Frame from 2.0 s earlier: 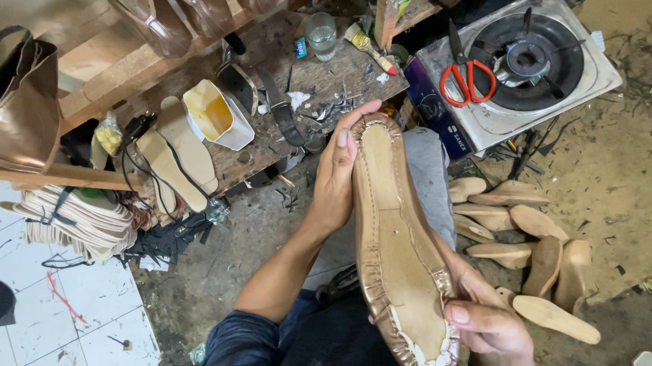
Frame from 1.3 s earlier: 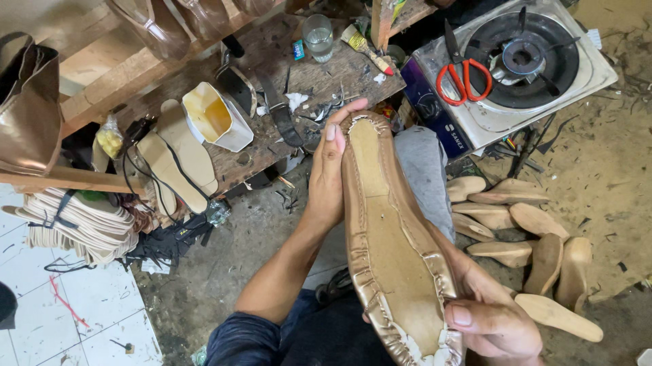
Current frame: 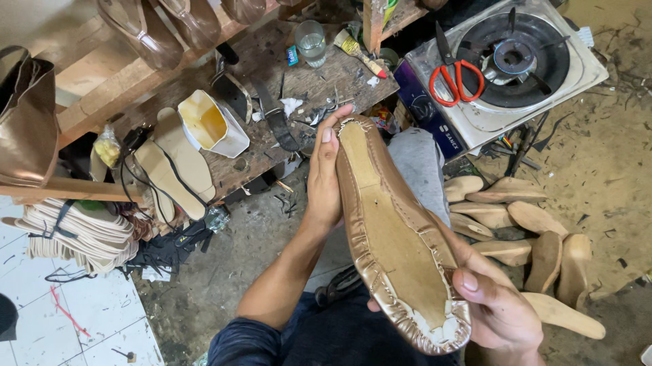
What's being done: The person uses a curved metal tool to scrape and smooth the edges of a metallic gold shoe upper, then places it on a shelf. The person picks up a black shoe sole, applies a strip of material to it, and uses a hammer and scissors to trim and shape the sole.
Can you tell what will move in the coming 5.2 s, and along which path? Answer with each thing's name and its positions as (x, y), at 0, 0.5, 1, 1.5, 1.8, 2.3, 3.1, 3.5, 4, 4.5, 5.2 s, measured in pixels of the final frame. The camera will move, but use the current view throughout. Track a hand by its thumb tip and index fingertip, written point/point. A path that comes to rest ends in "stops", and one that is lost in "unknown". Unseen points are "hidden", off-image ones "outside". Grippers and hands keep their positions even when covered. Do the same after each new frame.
gold shoe on wooden last: (397, 237) (396, 234) (383, 200) (384, 171) (381, 184) (376, 188) (365, 180) (365, 181) (367, 177) (361, 170) (364, 196)
left hand: (325, 131)/(350, 107) (324, 132)/(346, 107) (370, 152)/(350, 100) (400, 200)/(392, 142) (398, 212)/(382, 144) (392, 214)/(372, 145) (385, 223)/(359, 140) (387, 217)/(358, 138) (333, 189)/(362, 173) (304, 161)/(338, 142) (297, 178)/(329, 157)
right hand: (464, 276)/(404, 219) (457, 276)/(404, 213) (402, 264)/(405, 192) (370, 213)/(404, 132) (361, 230)/(390, 140) (360, 237)/(384, 147) (351, 227)/(369, 146) (351, 226)/(368, 148) (361, 231)/(370, 150) (409, 227)/(402, 151) (468, 254)/(420, 176)

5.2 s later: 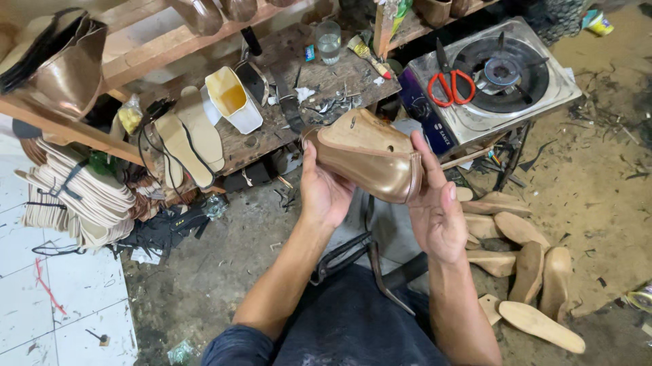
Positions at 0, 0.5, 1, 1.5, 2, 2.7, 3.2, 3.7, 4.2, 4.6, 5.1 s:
gold shoe on wooden last: (365, 158) (359, 163) (359, 173) (364, 172) (356, 133) (335, 129) (361, 127) (364, 133) (357, 128) (360, 108) (365, 111)
black metal pincers: (340, 258) (340, 258) (340, 258) (340, 258) (340, 258) (340, 258) (340, 258) (340, 258) (341, 251) (330, 261) (371, 189)
left hand: (306, 145)/(335, 133) (289, 155)/(312, 133) (333, 230)/(266, 145) (335, 250)/(273, 124) (319, 137)/(322, 99) (312, 147)/(280, 115) (324, 138)/(313, 111) (322, 108)/(369, 100) (345, 102)/(346, 90) (367, 112)/(354, 82) (373, 122)/(362, 93)
right hand: (450, 187)/(415, 136) (444, 215)/(440, 142) (481, 195)/(449, 160) (483, 201)/(456, 163) (423, 201)/(451, 134) (400, 185)/(428, 117) (460, 151)/(442, 123) (375, 193)/(413, 149) (350, 245)/(340, 216) (338, 260)/(338, 245) (378, 177)/(360, 185)

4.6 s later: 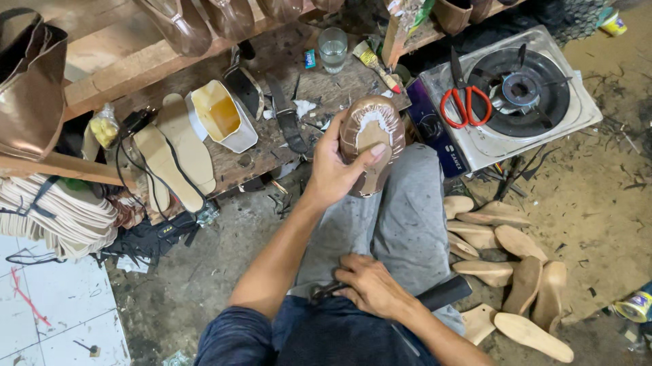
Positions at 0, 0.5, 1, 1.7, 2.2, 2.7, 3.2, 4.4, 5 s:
gold shoe on wooden last: (371, 142) (376, 145) (321, 129) (354, 196) (372, 182) (304, 125) (83, 9) (126, 38) (126, 38)
black metal pincers: (331, 291) (382, 234) (366, 211) (325, 98) (338, 100) stops
stack of gold shoe uppers: (32, 94) (32, 94) (32, 94) (32, 94) (32, 94) (32, 94) (32, 94) (29, 84) (165, 124)
stack of black and tan insoles: outside outside outside outside outside outside outside outside (81, 167)
left hand: (380, 150)/(365, 113) (386, 164)/(374, 126) (323, 123)/(312, 111) (365, 216)/(354, 176) (314, 171)/(316, 133) (331, 211)/(296, 157) (127, 43)/(77, 24) (34, 115)/outside (184, 233)/(96, 259)
right hand: (341, 295)/(340, 278) (390, 224)/(369, 229) (360, 197)/(358, 198) (336, 118)/(332, 102) (391, 244)/(394, 197) (333, 254)/(350, 179) (394, 233)/(394, 203) (395, 233)/(394, 221) (349, 232)/(343, 205)

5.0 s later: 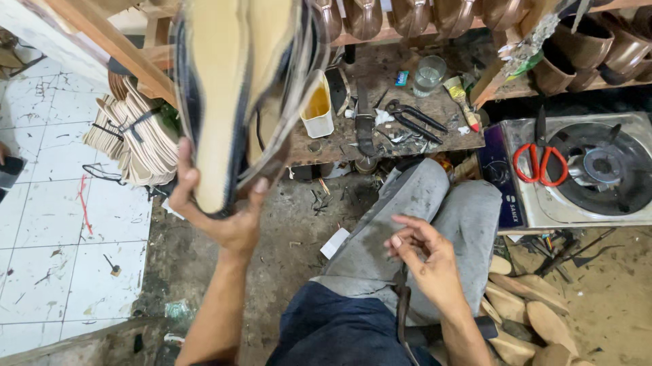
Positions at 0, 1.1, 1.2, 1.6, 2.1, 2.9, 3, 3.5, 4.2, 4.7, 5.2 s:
stack of gold shoe uppers: (283, 91) (196, 21) (196, 21) (192, 34) stops
stack of black and tan insoles: (217, 102) outside (154, 3) (152, 22) stops
black insole with tan underside: (250, 133) (250, 133) (250, 133) (246, 127) (266, 166) (432, 203) (434, 197) (451, 252) (430, 216) (439, 215) (442, 216)
left hand: (266, 183)/(202, 174) (199, 45)/(146, 5) (199, 57)/(139, 22) (268, 139)/(238, 129) (288, 194)/(277, 176) (423, 191)/(466, 201) (435, 200)/(470, 198) (423, 251)/(429, 223) (421, 199)/(451, 216) (429, 198)/(460, 211) (438, 201)/(467, 214)
right hand: (396, 241)/(398, 214) (411, 237)/(415, 213) (417, 242)/(422, 219) (421, 248)/(423, 232) (397, 266)/(399, 249) (412, 286)/(415, 270) (421, 286)/(432, 264) (481, 270)/(480, 265) (480, 271)/(471, 265) (451, 285)/(445, 282) (459, 288)/(456, 286)

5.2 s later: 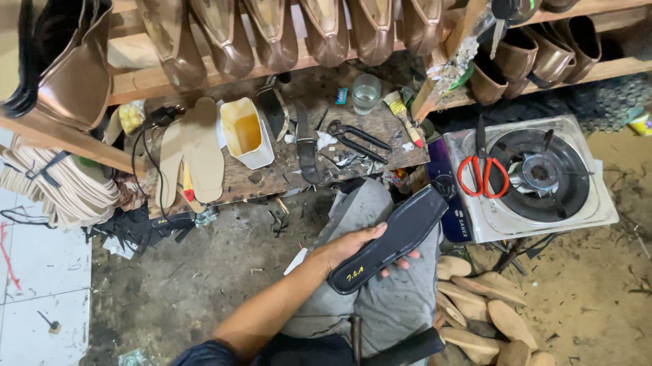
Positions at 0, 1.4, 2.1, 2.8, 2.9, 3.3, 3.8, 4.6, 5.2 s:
stack of black and tan insoles: (15, 56) (15, 56) (15, 56) (15, 56) (15, 56) (15, 56) (33, 53) (358, 208) (301, 203)
black insole with tan underside: (389, 238) (204, 183) (354, 227) (274, 174) (216, 161) (163, 160) stops
left hand: (383, 224)/(413, 233) (217, 194)/(191, 173) (348, 239)/(356, 210) (276, 215)/(254, 187) (226, 190)/(197, 170) (77, 117)/(45, 99) (51, 34)/(5, 17) (348, 269)/(340, 223) (315, 267)/(299, 229)
right hand: (419, 297)/(417, 294) (359, 330)/(364, 324) (402, 253)/(402, 247) (397, 251)/(400, 247) (394, 249)/(397, 245) (388, 246)/(392, 243) (389, 249)/(393, 245) (339, 293)/(365, 248) (323, 298)/(331, 254)

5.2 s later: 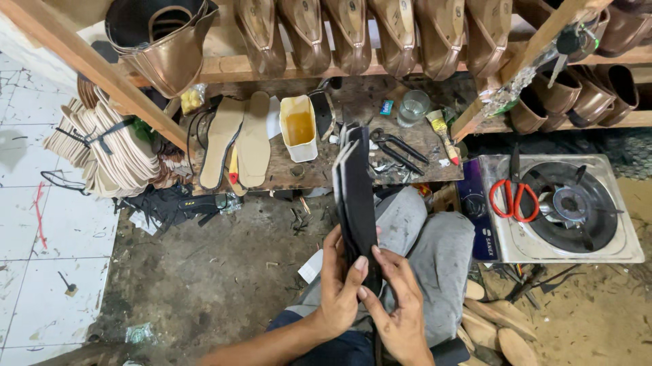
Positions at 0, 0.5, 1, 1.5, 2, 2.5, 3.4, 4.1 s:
stack of black and tan insoles: (354, 198) (369, 192) (368, 22) hidden hidden hidden (359, 74) (359, 74)
black insole with tan underside: hidden (420, 206) (447, 223) (452, 237) (457, 292) (469, 296) (422, 226) hidden
wooden shoe last: (474, 290) (474, 290) (474, 290) (474, 290) (474, 290) (474, 290) (457, 280) (434, 212)
left hand: (363, 258)/(349, 221) (367, 222)/(361, 189) (331, 50)/(348, 8) (463, 260)/(472, 261) (444, 265)/(469, 305) (455, 270)/(480, 311) (403, 246)/(427, 243) (411, 178)/(464, 195)
right hand: (362, 288)/(376, 249) (396, 279)/(422, 252) (430, 283)/(456, 264) (445, 324)/(468, 309) (430, 331)/(427, 324) (444, 282)/(442, 290) (431, 320)/(466, 285) (445, 305)/(445, 271)

